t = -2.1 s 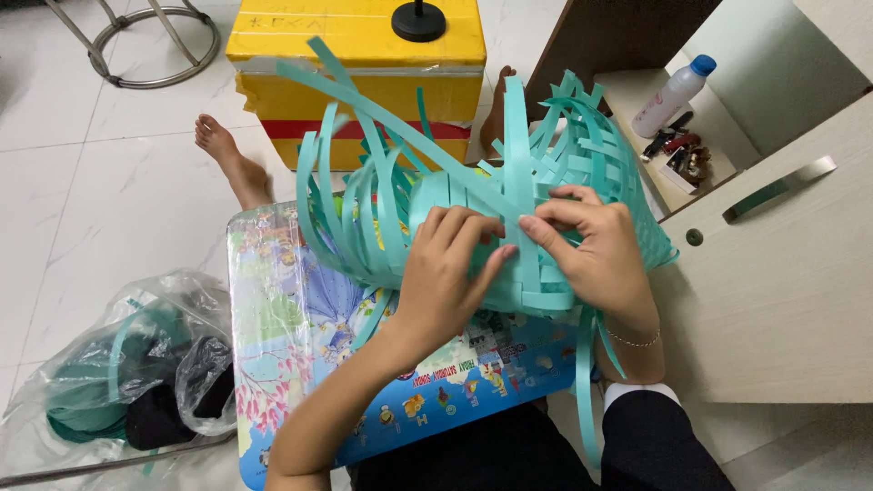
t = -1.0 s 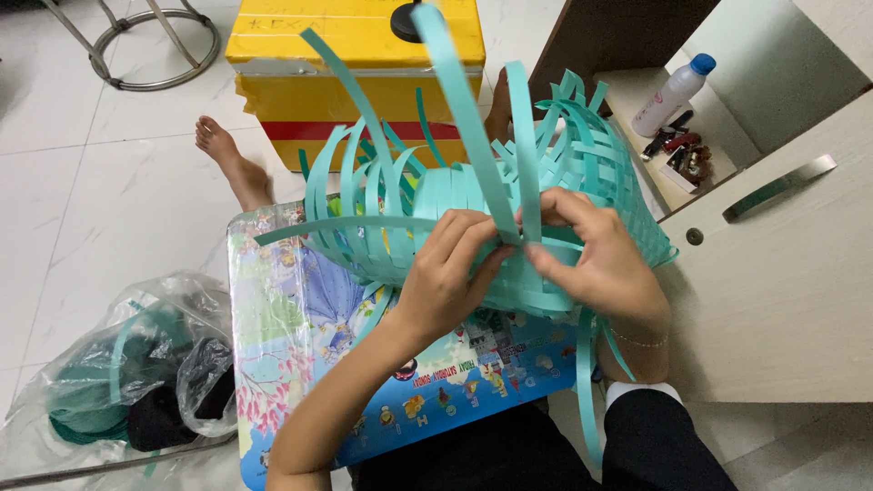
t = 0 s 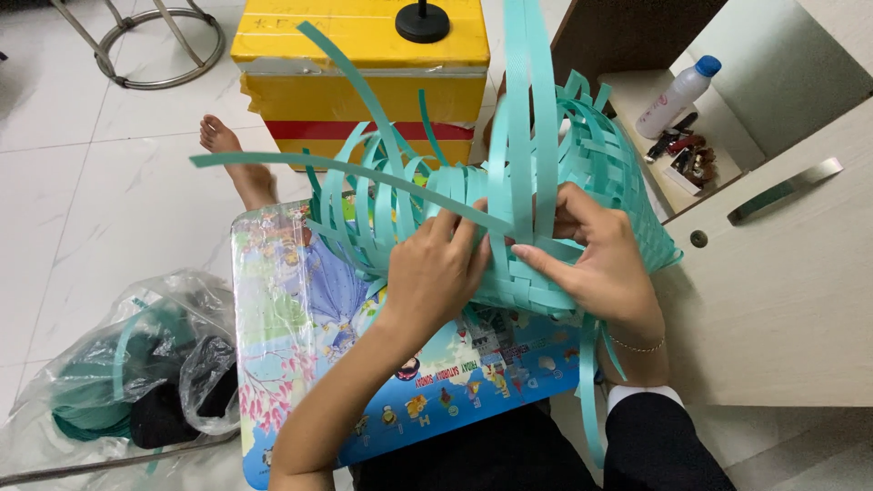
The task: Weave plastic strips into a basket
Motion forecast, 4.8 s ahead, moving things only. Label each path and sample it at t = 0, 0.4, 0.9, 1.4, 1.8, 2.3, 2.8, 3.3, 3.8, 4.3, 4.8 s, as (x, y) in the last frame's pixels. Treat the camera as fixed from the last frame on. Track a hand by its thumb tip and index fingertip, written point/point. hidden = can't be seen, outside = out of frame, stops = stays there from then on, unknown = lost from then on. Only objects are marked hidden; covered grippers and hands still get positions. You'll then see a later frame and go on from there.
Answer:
teal plastic strip basket: (505, 222) (504, 222) (508, 218) (511, 218) (511, 215) (504, 215) (489, 214) (495, 212) (503, 202) (520, 193) (520, 188)
left hand: (483, 233)/(483, 205) (487, 235)/(473, 202) (483, 238)/(478, 241) (485, 250)/(467, 271) (475, 211)/(492, 216) (495, 223)/(499, 213) (480, 230)/(470, 219) (467, 246)/(470, 234) (494, 230)/(491, 215) (497, 231)/(486, 232) (483, 223)/(493, 228)
right hand: (516, 248)/(527, 218) (524, 250)/(531, 220) (517, 235)/(531, 204) (524, 222)/(533, 186) (542, 224)/(543, 187) (533, 215)/(554, 170) (498, 257)/(491, 211) (516, 238)/(520, 201) (527, 239)/(537, 206) (558, 210)/(574, 175) (536, 205)/(551, 176)

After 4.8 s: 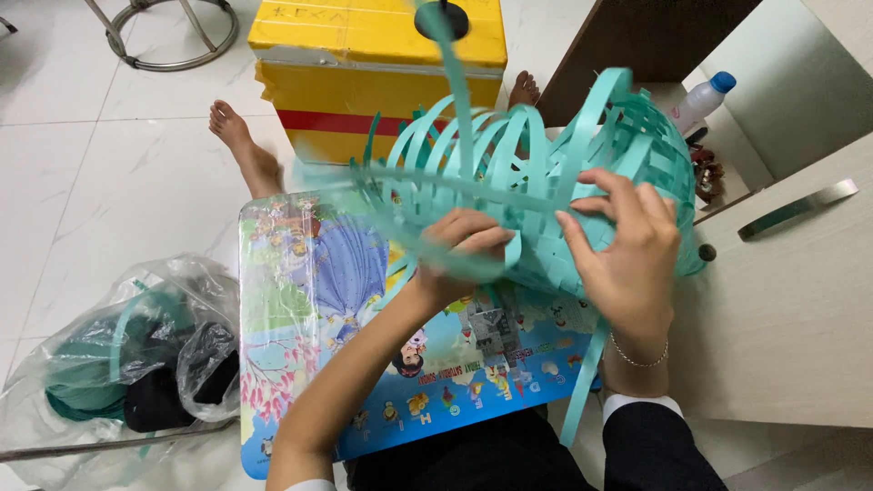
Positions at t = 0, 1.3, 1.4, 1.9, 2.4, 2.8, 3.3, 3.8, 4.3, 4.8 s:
teal plastic strip basket: (543, 194) (544, 203) (536, 203) (442, 195) (368, 180) (373, 179) (363, 184) (369, 186) (399, 165) (399, 167)
left hand: (503, 227)/(513, 232) (509, 228)/(497, 225) (510, 227)/(494, 226) (355, 154)/(345, 157) (370, 165)/(360, 176) (389, 171)/(378, 179) (390, 185)/(389, 192) (350, 234)/(370, 235) (396, 184)/(408, 161) (382, 191)/(389, 182)
right hand: (557, 212)/(576, 183) (599, 278)/(612, 247) (604, 256)/(620, 236) (521, 333)/(439, 332) (499, 244)/(483, 214) (441, 294)/(435, 277) (419, 199)/(407, 163) (406, 208)/(400, 190) (431, 180)/(443, 152) (414, 190)/(422, 169)

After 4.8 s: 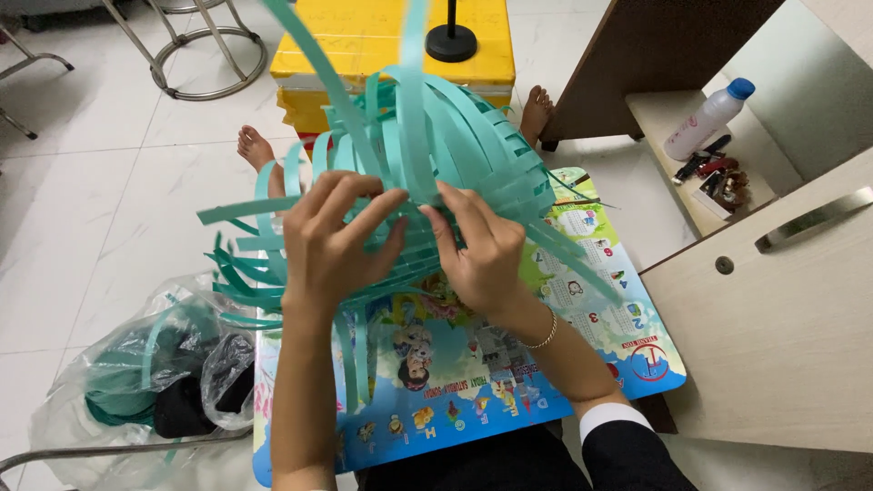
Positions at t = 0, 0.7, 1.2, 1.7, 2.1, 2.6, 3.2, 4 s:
left hand: (397, 207)/(402, 198) (375, 197)/(385, 225) (396, 194)/(382, 197) (423, 198)/(401, 206) (426, 225)/(435, 234) (413, 207)/(426, 211) (400, 204)/(410, 213) (404, 198)/(401, 199)
right hand: (426, 205)/(433, 185) (418, 212)/(429, 204) (427, 205)/(433, 202) (442, 199)/(450, 189) (443, 190)/(450, 187) (432, 196)/(443, 183) (430, 207)/(434, 176) (480, 190)/(471, 158)

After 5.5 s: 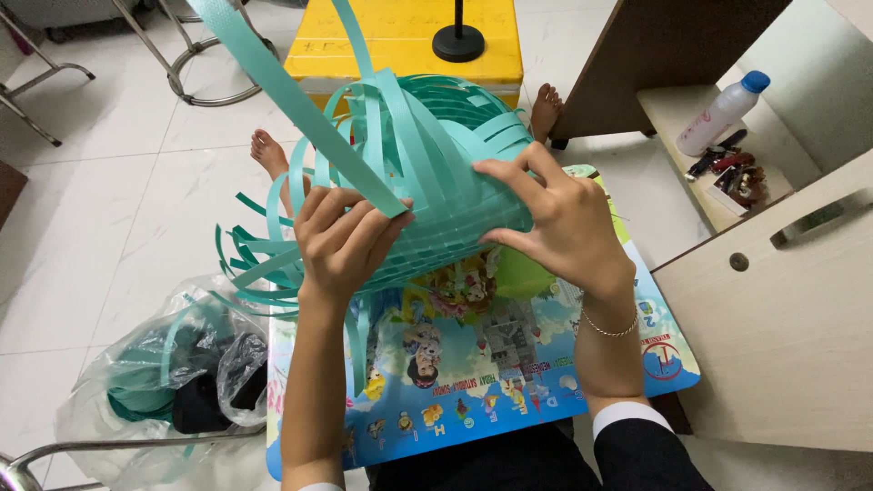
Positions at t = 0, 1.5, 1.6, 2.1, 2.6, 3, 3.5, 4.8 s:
teal plastic strip basket: (417, 188) (417, 187) (417, 185) (424, 194) (424, 195) (422, 194) (420, 201) (442, 202)
left hand: (404, 205)/(400, 208) (414, 211)/(397, 228) (412, 215)/(398, 231) (429, 223)/(392, 241) (421, 221)/(389, 239) (401, 222)/(411, 203) (411, 208)/(422, 211) (403, 241)/(394, 208)
right hand: (486, 236)/(477, 167) (485, 244)/(476, 171) (483, 240)/(478, 173) outside/(457, 452) outside (477, 327)/(450, 325) (418, 249)/(408, 243) (424, 216)/(420, 214)

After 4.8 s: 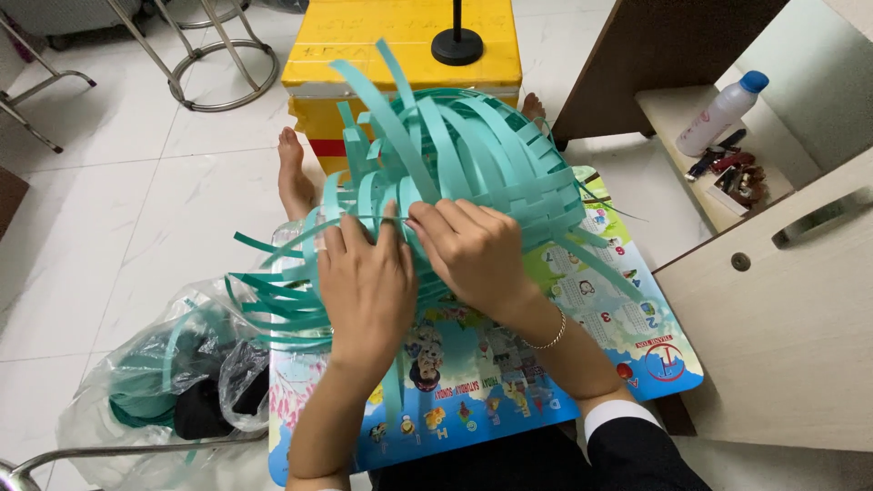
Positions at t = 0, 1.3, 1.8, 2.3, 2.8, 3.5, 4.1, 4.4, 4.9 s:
teal plastic strip basket: (436, 202) (444, 206) (447, 213) (439, 210) (413, 206) (420, 200) (429, 191) (425, 200) (436, 198)
left hand: (399, 241)/(389, 208) (423, 246)/(409, 249) (425, 266)/(422, 289) (406, 236)/(404, 247) (387, 225)/(385, 226) (411, 249)/(418, 249) (402, 224)/(388, 239) (406, 235)/(384, 253) (414, 286)/(403, 288)
right hand: (419, 216)/(414, 214) (444, 196)/(443, 198) (430, 215)/(432, 216) (420, 220)/(423, 220) (413, 225)/(408, 209) (418, 274)/(410, 209) (403, 251)/(424, 217) (414, 253)/(430, 235) (431, 227)/(442, 215)

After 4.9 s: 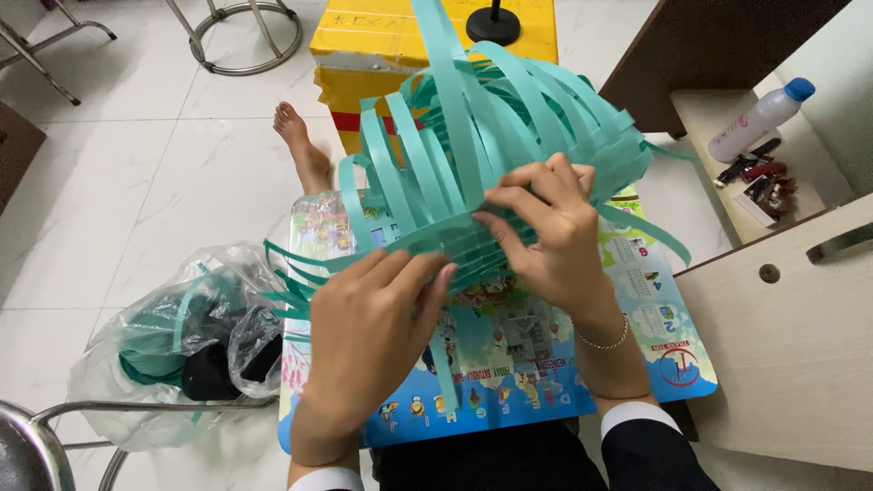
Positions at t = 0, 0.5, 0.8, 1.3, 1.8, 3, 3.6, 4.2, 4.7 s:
teal plastic strip basket: (484, 180) (491, 180) (495, 182) (502, 194) (521, 220) (531, 227) (534, 227) (535, 226) (512, 212)
left hand: (455, 270)/(441, 271) (470, 216)/(450, 195) (465, 209)/(452, 222) (466, 213)/(478, 206) (481, 227)/(479, 214) (539, 269)/(499, 254) (553, 256)/(531, 250) (554, 270)/(573, 275) (519, 231)/(508, 234)
right hand: (473, 210)/(486, 199) (511, 181)/(515, 179) (511, 180)/(516, 185) (519, 187)/(520, 172) (521, 248)/(518, 197) (524, 213)/(535, 206) (545, 182)/(549, 183) (528, 197)/(537, 197) (536, 224)/(533, 230)

